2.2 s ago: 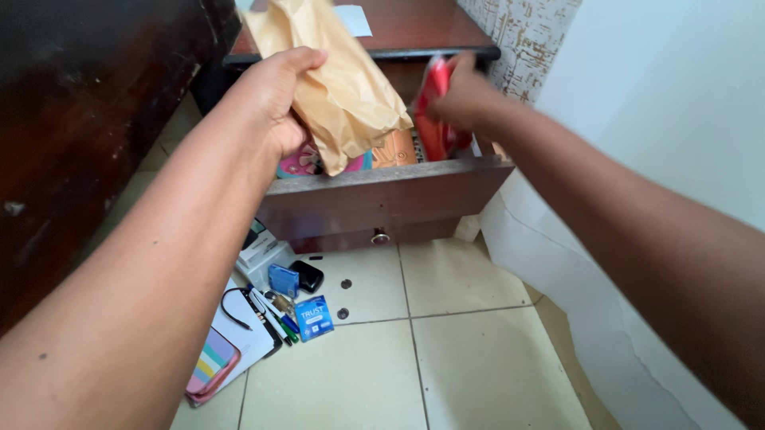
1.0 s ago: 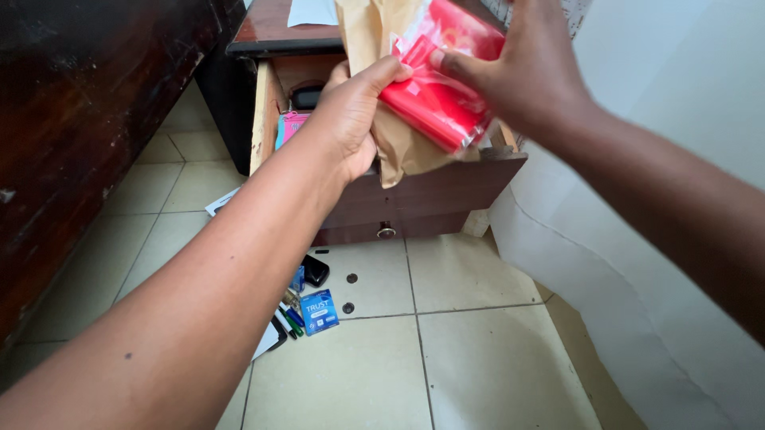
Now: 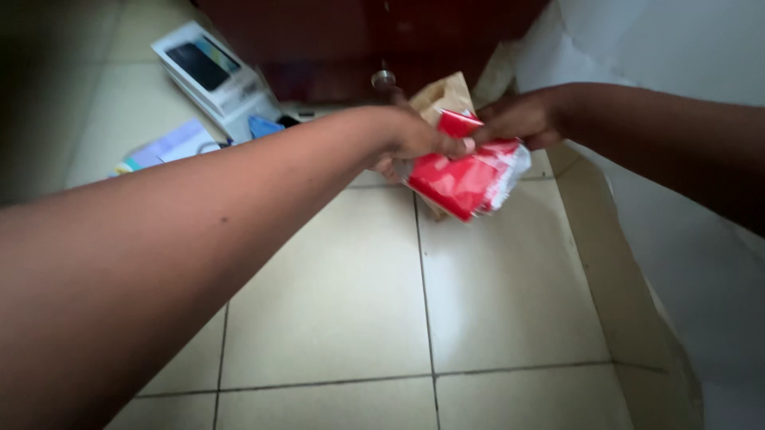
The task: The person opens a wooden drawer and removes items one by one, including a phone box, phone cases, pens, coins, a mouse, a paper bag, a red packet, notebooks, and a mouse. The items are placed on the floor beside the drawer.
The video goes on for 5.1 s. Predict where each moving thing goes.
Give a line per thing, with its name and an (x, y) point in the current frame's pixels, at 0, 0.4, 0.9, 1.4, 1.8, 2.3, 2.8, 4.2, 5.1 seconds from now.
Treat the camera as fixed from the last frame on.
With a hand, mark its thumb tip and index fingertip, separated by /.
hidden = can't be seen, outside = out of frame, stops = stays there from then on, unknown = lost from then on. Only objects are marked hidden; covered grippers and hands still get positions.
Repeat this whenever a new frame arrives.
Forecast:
brown paper bag: (440, 110) (448, 152) (463, 134) stops
red plastic packet: (469, 170) (446, 191) (470, 189) (425, 166) (472, 145) (551, 46) stops
left hand: (471, 149)/(414, 124) (451, 187)/(444, 205) (447, 210)/(427, 202) (357, 152)/(351, 158) (390, 155)/(367, 155) (542, 88)/(499, 119) outside outside outside
right hand: (459, 149)/(452, 153) (444, 164)/(448, 190) (478, 143)/(506, 162) (409, 214)/(399, 185) (457, 188)/(430, 159) (471, 131)/(455, 113) outside outside outside

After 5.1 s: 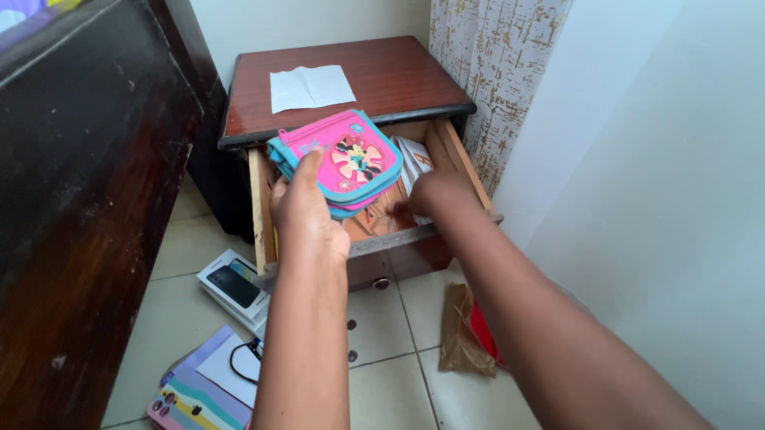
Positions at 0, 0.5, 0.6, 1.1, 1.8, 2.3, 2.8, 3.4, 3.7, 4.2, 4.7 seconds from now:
pink Minnie Mouse pouch: (341, 161) (331, 162) (323, 163) (324, 160) (378, 196) (463, 241) (479, 313) (478, 333) stops
bunch of cards and envelopes: (414, 161) (418, 150) (420, 152) (447, 113) (389, 140) (502, 204) (519, 304) (512, 347) stops
pink tinted glasses: (341, 160) (341, 160) (341, 160) (341, 160) (341, 160) (341, 160) (341, 160) (341, 160) (341, 160) (341, 160) (357, 152)
left hand: (317, 147)/(310, 139) (305, 155)/(297, 145) (297, 155)/(287, 148) (304, 152)/(283, 150) (376, 150)/(355, 140) (484, 204)/(465, 171) (499, 286)/(460, 273) (497, 255)/(474, 249) (332, 141)/(334, 137) (294, 145)/(303, 148) (299, 143)/(304, 145)
right hand: (391, 213)/(428, 202) (434, 193)/(435, 185) (440, 187)/(439, 181) (461, 115)/(455, 111) (405, 141)/(397, 110) (509, 195)/(493, 175) (516, 297)/(505, 287) (494, 305)/(518, 312) (410, 189)/(420, 182) (346, 188)/(361, 157) (371, 175)/(384, 162)

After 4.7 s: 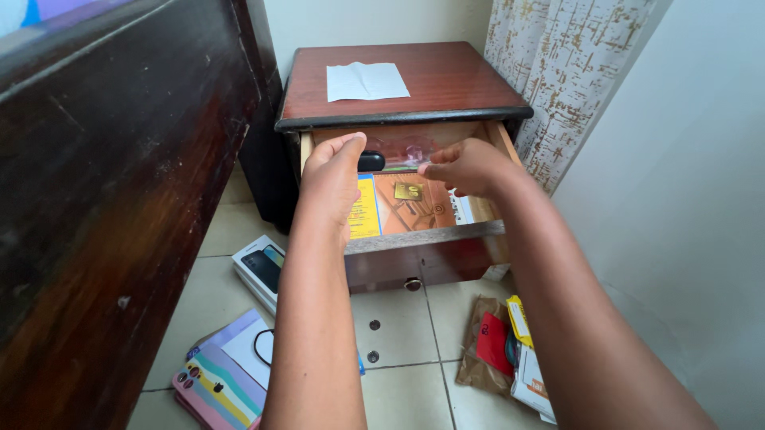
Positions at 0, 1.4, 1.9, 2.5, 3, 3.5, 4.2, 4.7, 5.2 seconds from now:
pink tinted glasses: (409, 152) (609, 185) (564, 318) (575, 335) stops
yellow and blue booklet: (363, 208) (363, 208) (363, 208) (363, 208) (363, 208) (349, 193) (363, 157) (354, 161) (350, 161)
stack of notebooks with orange cover: (412, 203) (412, 203) (412, 203) (412, 203) (412, 203) (412, 203) (412, 203) (401, 202) (404, 190)
left hand: (360, 136)/(362, 139) (558, 202)/(548, 194) (565, 263)/(540, 247) (549, 146)/(548, 142) (361, 111)/(362, 137) (321, 136)/(299, 146) (351, 160)/(346, 142) (355, 153)/(341, 141) (341, 162)/(335, 134)
right hand: (421, 175)/(433, 164) (608, 174)/(574, 128) (566, 312)/(574, 325) (592, 229)/(580, 245) (395, 190)/(408, 185) (337, 209)/(366, 214) (423, 146)/(449, 170) (410, 199)/(445, 203) (409, 176)/(447, 178)

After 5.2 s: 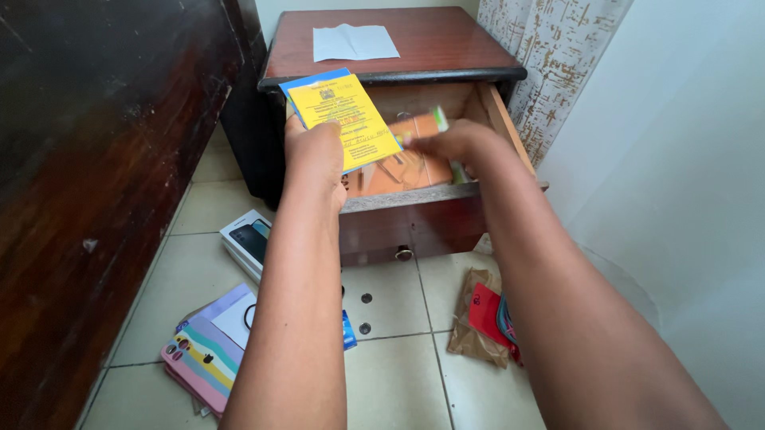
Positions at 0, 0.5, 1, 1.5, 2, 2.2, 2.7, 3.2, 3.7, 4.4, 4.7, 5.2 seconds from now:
yellow and blue booklet: (342, 119) (332, 115) (294, 99) (289, 88) hidden hidden hidden hidden hidden hidden hidden hidden
stack of notebooks with orange cover: (400, 158) (400, 152) (432, 153) (495, 92) (534, 201) (568, 199) (631, 321) (508, 341) (486, 350) (500, 378) stops
left hand: (334, 127)/(328, 98) (326, 122)/(322, 98) (292, 106)/(279, 85) (289, 95)/(270, 69) (476, 128)/(491, 135) (522, 164)/(514, 125) (593, 265)/(584, 233) (477, 307)/(477, 303) (469, 344)/(428, 343) (559, 297)/(515, 304) (494, 71)/(495, 93) (361, 89)/(359, 110)
right hand: (405, 147)/(445, 152) (408, 138)/(406, 128) (466, 135)/(456, 142) (565, 46)/(535, 56) (549, 112)/(507, 105) (557, 115)/(537, 116) (613, 225)/(591, 240) (565, 292)/(558, 269) (552, 283)/(550, 267) (558, 189)/(571, 207) (525, 103)/(526, 130) (417, 163)/(438, 157)

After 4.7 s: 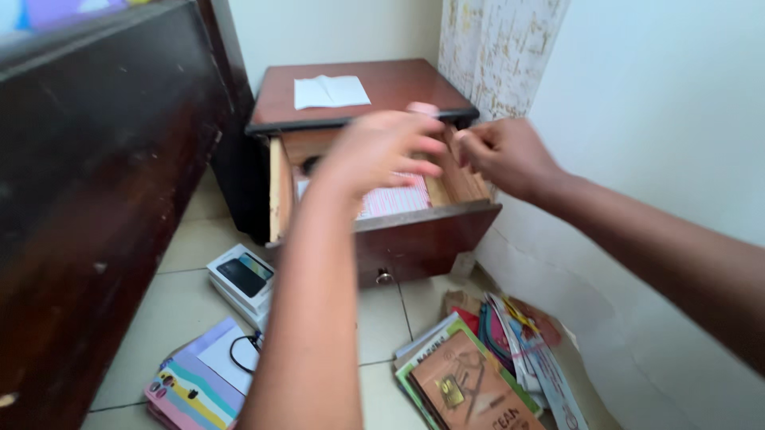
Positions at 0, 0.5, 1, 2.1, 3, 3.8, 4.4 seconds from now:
stack of documents with plastic-wrapped Mika manual: (382, 197) (382, 197) (362, 184) (390, 157) (555, 279) (497, 377) (502, 366)
left hand: (423, 116)/(431, 133) (318, 133)/(320, 150) (303, 148)/(316, 154) (310, 141)/(317, 162) (389, 209)/(484, 255) (487, 384)/(456, 361) (582, 243)/(538, 235)
right hand: (459, 140)/(465, 162) (378, 195)/(399, 189) (382, 178)/(400, 182) (437, 127)/(438, 133) (566, 205)/(533, 207) (516, 250)/(504, 242) unknown

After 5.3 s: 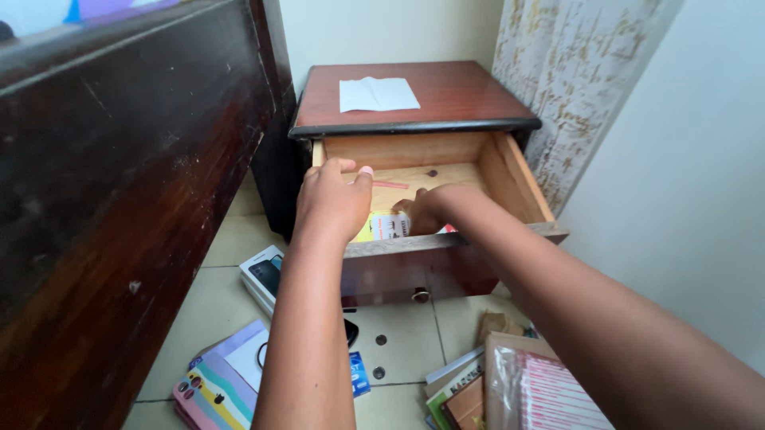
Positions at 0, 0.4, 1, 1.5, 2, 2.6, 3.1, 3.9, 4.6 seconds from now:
black oval case: hidden hidden hidden (419, 205) (374, 159) (342, 166) (385, 179) (555, 353) (618, 411)
white, red and yellow leaflet: (392, 227) (399, 229) (396, 228) (405, 194) (371, 178) (344, 179) (381, 192) (586, 348) (573, 403)
thin pink plastic strip: (390, 184) (390, 184) (390, 184) hidden hidden hidden (454, 174) hidden hidden
left hand: (366, 169)/(348, 164) (370, 179)/(355, 172) (361, 171)/(355, 167) (364, 177)/(352, 166) (364, 147)/(358, 149) (335, 148)/(335, 147) (381, 163)/(368, 165) (573, 349)/(586, 331) (580, 384)/(553, 362)
right hand: (404, 250)/(405, 206) (422, 249)/(417, 219) (410, 250)/(401, 214) (405, 205)/(405, 166) (380, 132)/(366, 145) (388, 227)/(384, 206) (459, 187)/(454, 179) (673, 313)/(660, 317) (606, 378)/(604, 378)

